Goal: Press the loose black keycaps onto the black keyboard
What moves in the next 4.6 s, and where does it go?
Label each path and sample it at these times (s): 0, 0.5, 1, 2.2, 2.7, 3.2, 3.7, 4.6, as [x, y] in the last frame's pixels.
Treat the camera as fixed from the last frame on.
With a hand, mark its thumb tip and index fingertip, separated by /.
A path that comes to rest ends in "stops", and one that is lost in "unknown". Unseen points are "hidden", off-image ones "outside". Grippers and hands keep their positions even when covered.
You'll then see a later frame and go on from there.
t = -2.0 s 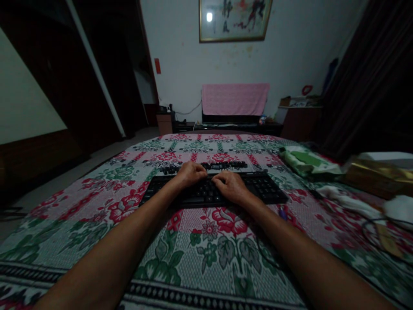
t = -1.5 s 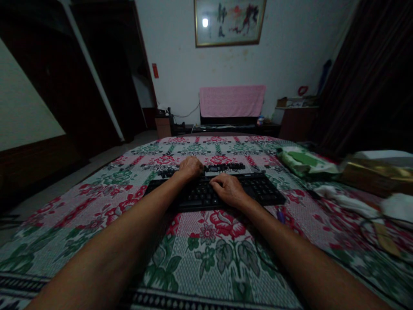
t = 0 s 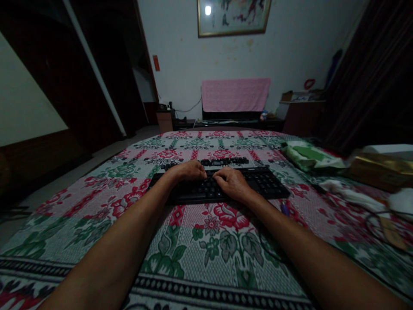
black keycap: hidden hidden [207, 178] [200, 165] [202, 164] hidden hidden hidden
left hand: [206, 179]/[202, 181] [204, 178]/[203, 181] [206, 177]/[205, 181] [199, 166]/[200, 167] [199, 165]/[204, 165] [202, 169]/[202, 166] [201, 165]/[201, 164] [199, 181]/[201, 181]
right hand: [216, 177]/[213, 178] [212, 180]/[206, 179] [214, 179]/[208, 179] [213, 181]/[207, 180] [213, 182]/[207, 181] [213, 182]/[208, 180] [212, 182]/[208, 181] [212, 181]/[203, 178]

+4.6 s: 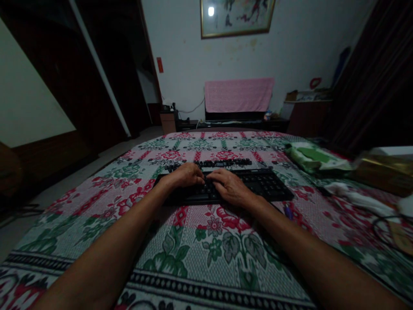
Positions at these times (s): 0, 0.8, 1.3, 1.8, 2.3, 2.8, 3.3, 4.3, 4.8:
black keycap: hidden [204, 182] [204, 182] [204, 182] [188, 173] [187, 173] [199, 165] hidden hidden
left hand: [202, 182]/[204, 182] [202, 181]/[204, 183] [201, 180]/[203, 182] [202, 180]/[203, 182] [186, 174]/[189, 173] [186, 173]/[188, 173] [196, 166]/[200, 164] [197, 176]/[197, 177] [198, 181]/[196, 183]
right hand: [215, 183]/[206, 179] [214, 186]/[204, 183] [213, 186]/[204, 182] [213, 187]/[205, 184] [213, 185]/[205, 183] [207, 176]/[207, 177] stops

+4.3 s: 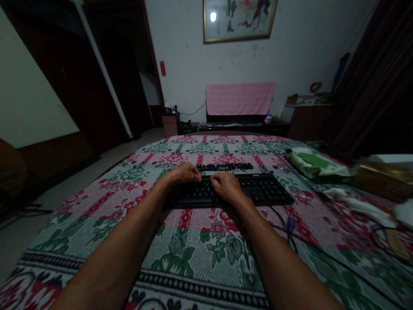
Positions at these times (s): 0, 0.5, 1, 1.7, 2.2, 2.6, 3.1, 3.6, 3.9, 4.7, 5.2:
black keycap: hidden hidden hidden [203, 183] [202, 183] [191, 167] [197, 169] hidden hidden hidden hidden
left hand: [200, 180]/[200, 181] [201, 184]/[200, 187] [203, 185]/[199, 187] [202, 184]/[201, 186] [201, 185]/[200, 186] [191, 167]/[192, 168] [196, 172]/[198, 170] [196, 173]/[198, 171] [196, 173]/[197, 171] [192, 186]/[193, 184] [194, 186]/[195, 183]
right hand: [213, 180]/[211, 180] [213, 180]/[210, 180] [213, 181]/[210, 181] [206, 183]/[204, 183] stops

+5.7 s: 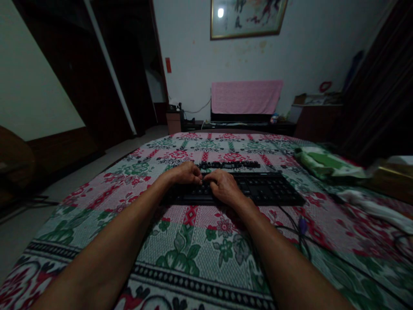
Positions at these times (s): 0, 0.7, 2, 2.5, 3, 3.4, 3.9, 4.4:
black keycap: [202, 182] [200, 181] [201, 182] [192, 168] [198, 167] hidden hidden hidden
left hand: [200, 183]/[201, 182] [200, 182]/[200, 183] [198, 181]/[199, 183] [192, 170]/[192, 171] [195, 169]/[199, 164] [195, 169]/[198, 168] [194, 167]/[194, 169] [196, 182]/[197, 183]

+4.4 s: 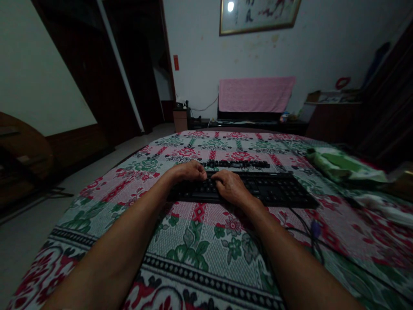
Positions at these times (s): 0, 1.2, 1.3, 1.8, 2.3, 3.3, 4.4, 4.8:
left hand: [205, 180]/[205, 181] [203, 176]/[205, 177] [205, 177]/[206, 178] [206, 180]/[209, 178] [209, 178]/[212, 176] [205, 185]/[207, 183] stops
right hand: [218, 181]/[211, 178] [207, 202]/[206, 180] [209, 203]/[208, 181] [217, 185]/[211, 180] [212, 184]/[209, 180] [216, 183]/[210, 181] [212, 185]/[209, 185] [211, 185]/[209, 185]

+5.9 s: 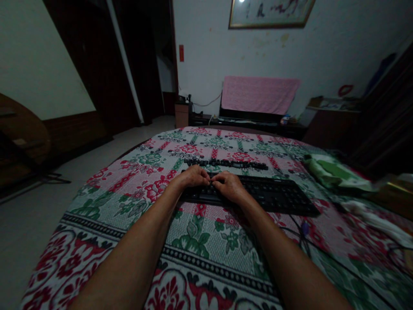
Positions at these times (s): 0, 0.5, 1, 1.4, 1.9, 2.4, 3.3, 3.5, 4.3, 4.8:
black keycap: [211, 182] [211, 181] [211, 182] [211, 181] [211, 182] [223, 174] [220, 175] [218, 176] [211, 180] [211, 180]
right hand: [215, 182]/[211, 182] [214, 182]/[211, 183] [215, 183]/[210, 182] [215, 183]/[211, 182] [215, 183]/[211, 182] [227, 175]/[220, 173] [226, 177]/[219, 176] [223, 178]/[217, 177] [214, 182]/[209, 182] [214, 182]/[211, 180]

